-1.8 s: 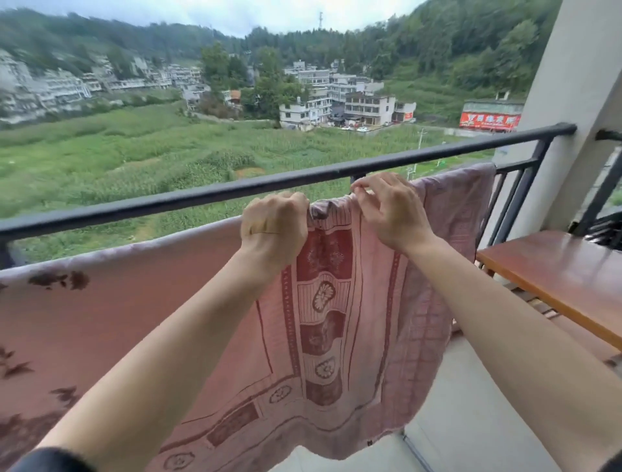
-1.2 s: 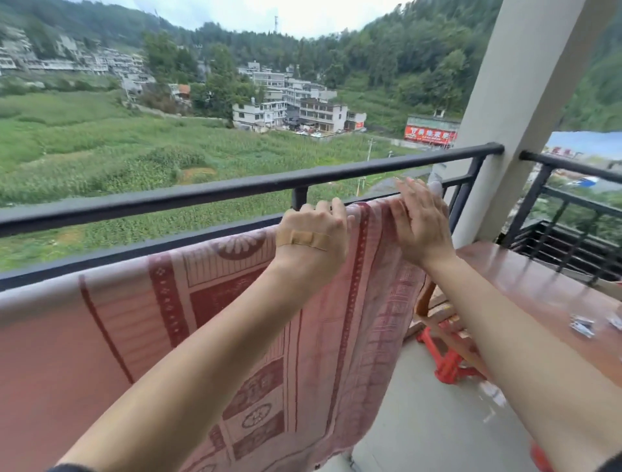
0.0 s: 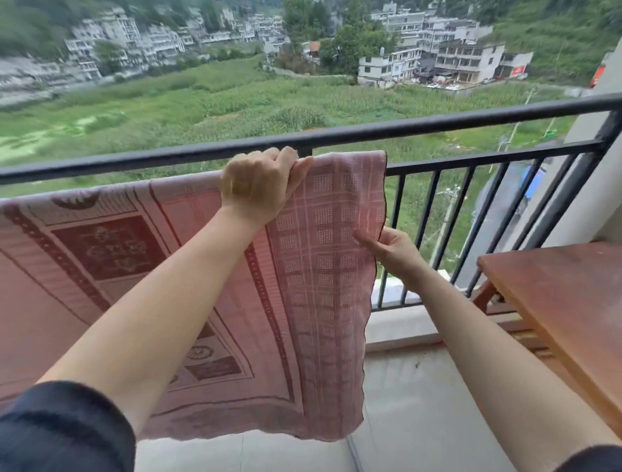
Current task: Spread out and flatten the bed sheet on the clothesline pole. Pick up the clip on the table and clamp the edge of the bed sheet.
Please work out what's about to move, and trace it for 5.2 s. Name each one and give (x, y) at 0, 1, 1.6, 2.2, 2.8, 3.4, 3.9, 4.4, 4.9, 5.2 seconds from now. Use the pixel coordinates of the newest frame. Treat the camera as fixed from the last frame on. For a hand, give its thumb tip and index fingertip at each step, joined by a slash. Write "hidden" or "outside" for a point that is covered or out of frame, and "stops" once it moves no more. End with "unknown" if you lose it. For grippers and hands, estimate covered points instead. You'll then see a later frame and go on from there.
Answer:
pink patterned bed sheet: (219, 297) (279, 247) (279, 247) (279, 247) (279, 247) (279, 247) (222, 297) (181, 291) (219, 286) (228, 276)
white clothes clip: outside outside outside outside outside (606, 283) (454, 262) (391, 250) (375, 251) (382, 242)
left hand: (306, 155)/(280, 167) (439, 348)/(441, 313) outside outside outside (548, 306)/(524, 284) (432, 306)/(398, 306) (347, 278)/(335, 291) (368, 290)/(371, 295) (379, 268)/(369, 269)
right hand: (355, 234)/(355, 241) (583, 423)/outside outside outside outside (617, 292)/(615, 289) (472, 266)/(465, 262) (401, 255)/(396, 249) (386, 252)/(375, 248) (394, 241)/(381, 239)

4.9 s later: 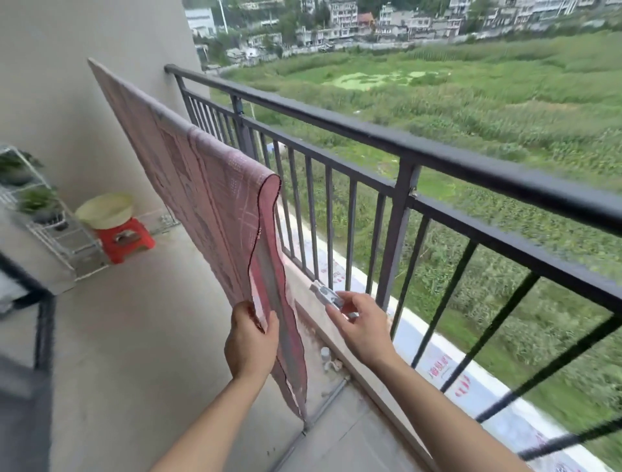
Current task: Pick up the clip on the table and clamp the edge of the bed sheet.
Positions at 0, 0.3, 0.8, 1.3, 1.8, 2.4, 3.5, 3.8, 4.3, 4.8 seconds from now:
pink patterned bed sheet: (209, 214) (210, 211) (212, 206) (211, 203) (209, 210) (212, 213) hidden hidden outside outside
white clothes clip: (328, 296) (342, 296) (350, 287) (336, 273) (291, 249) (280, 247) hidden hidden hidden hidden
left hand: (272, 312)/(256, 313) (282, 302)/(256, 287) (295, 280)/(282, 279) (283, 294)/(282, 300) (288, 297)/(288, 290) (289, 291)/(291, 280) outside outside outside outside
right hand: (329, 305)/(336, 295) (346, 305)/(351, 294) (350, 296)/(355, 288) (340, 283)/(344, 272) (304, 258)/(310, 256) (279, 256)/(292, 236) outside outside outside outside

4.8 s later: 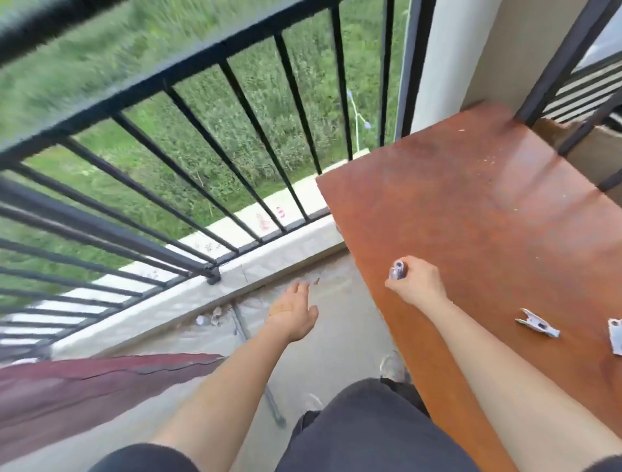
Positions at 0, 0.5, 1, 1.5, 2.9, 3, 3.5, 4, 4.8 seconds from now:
pink patterned bed sheet: (78, 397) (78, 397) outside outside outside stops
white clothes clip: (398, 271) (203, 325) (170, 340) (125, 349) (86, 370) (83, 372) hidden hidden hidden
white clothes clip: (537, 323) (537, 323) (537, 323) (537, 323) (537, 323) (537, 323) (537, 323) (517, 316) (257, 282)
left hand: (314, 305)/(306, 281) (186, 383)/(179, 375) (112, 369)/(108, 342) (99, 374)/(91, 377) (136, 320)/(115, 295) (160, 305)/(143, 280) (375, 313)/(373, 271) (418, 344)/(413, 315) (202, 363)/(189, 342)
right hand: (389, 282)/(393, 275) (229, 326)/(237, 325) (192, 341)/(201, 335) (153, 356)/(156, 344) (190, 319)/(196, 281) (222, 305)/(232, 265) (444, 337)/(485, 312) (518, 347)/(521, 312) (251, 304)/(249, 289)

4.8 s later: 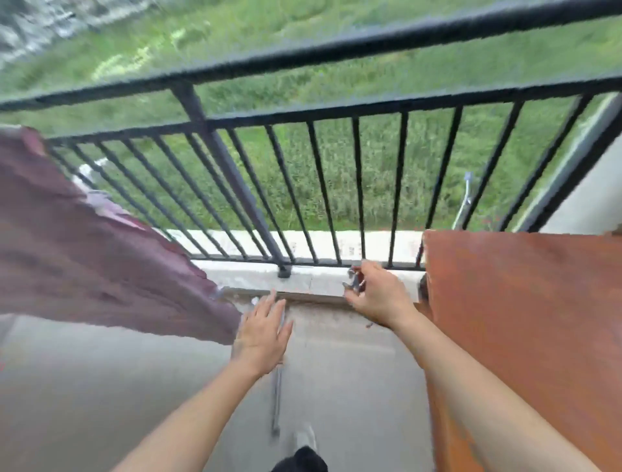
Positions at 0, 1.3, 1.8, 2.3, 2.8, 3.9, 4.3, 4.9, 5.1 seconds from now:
pink patterned bed sheet: (87, 258) (87, 258) (87, 258) (87, 258) (87, 258) outside outside outside outside
white clothes clip: (355, 280) outside outside outside outside outside outside outside outside
left hand: (288, 319)/(282, 300) outside outside outside outside outside outside outside outside
right hand: (347, 293)/(351, 281) outside outside outside outside outside outside outside outside

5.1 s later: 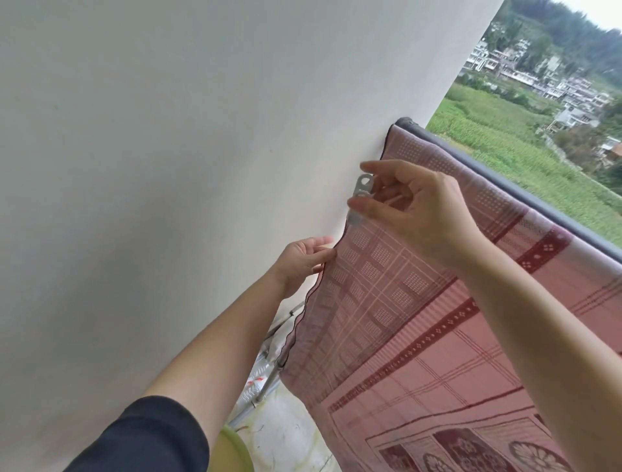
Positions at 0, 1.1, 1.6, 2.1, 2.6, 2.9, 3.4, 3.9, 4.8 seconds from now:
pink patterned bed sheet: (457, 321) (431, 315) (450, 321) (607, 469) stops
white clothes clip: (361, 198) (335, 225) (327, 223) (327, 223) (327, 223) hidden hidden hidden hidden
left hand: (336, 252)/(337, 244) (325, 249)/(331, 248) (316, 245)/(322, 247) (292, 308)/(277, 281) outside/(502, 466) outside unknown
right hand: (351, 201)/(360, 165) (315, 213)/(316, 207) (302, 194)/(304, 178) (353, 355)/(355, 322) outside outside unknown

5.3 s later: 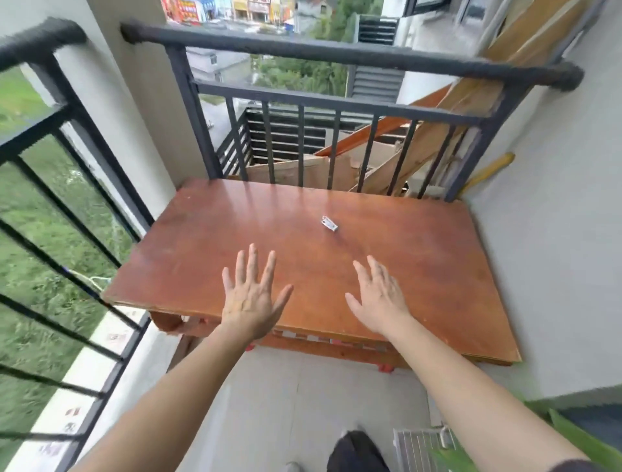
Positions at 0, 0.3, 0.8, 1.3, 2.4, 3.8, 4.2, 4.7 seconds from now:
white clothes clip: (329, 223) (329, 223) (321, 222) (312, 235) (186, 236) hidden hidden hidden
left hand: (288, 282)/(269, 252) (289, 265)/(272, 247) (288, 274)/(274, 268) (288, 276)/(275, 269) (134, 280)/(106, 272) unknown
right hand: (349, 290)/(360, 259) (335, 262)/(341, 239) (322, 233)/(322, 218) (313, 238)/(314, 240) (182, 234)/(181, 224) unknown

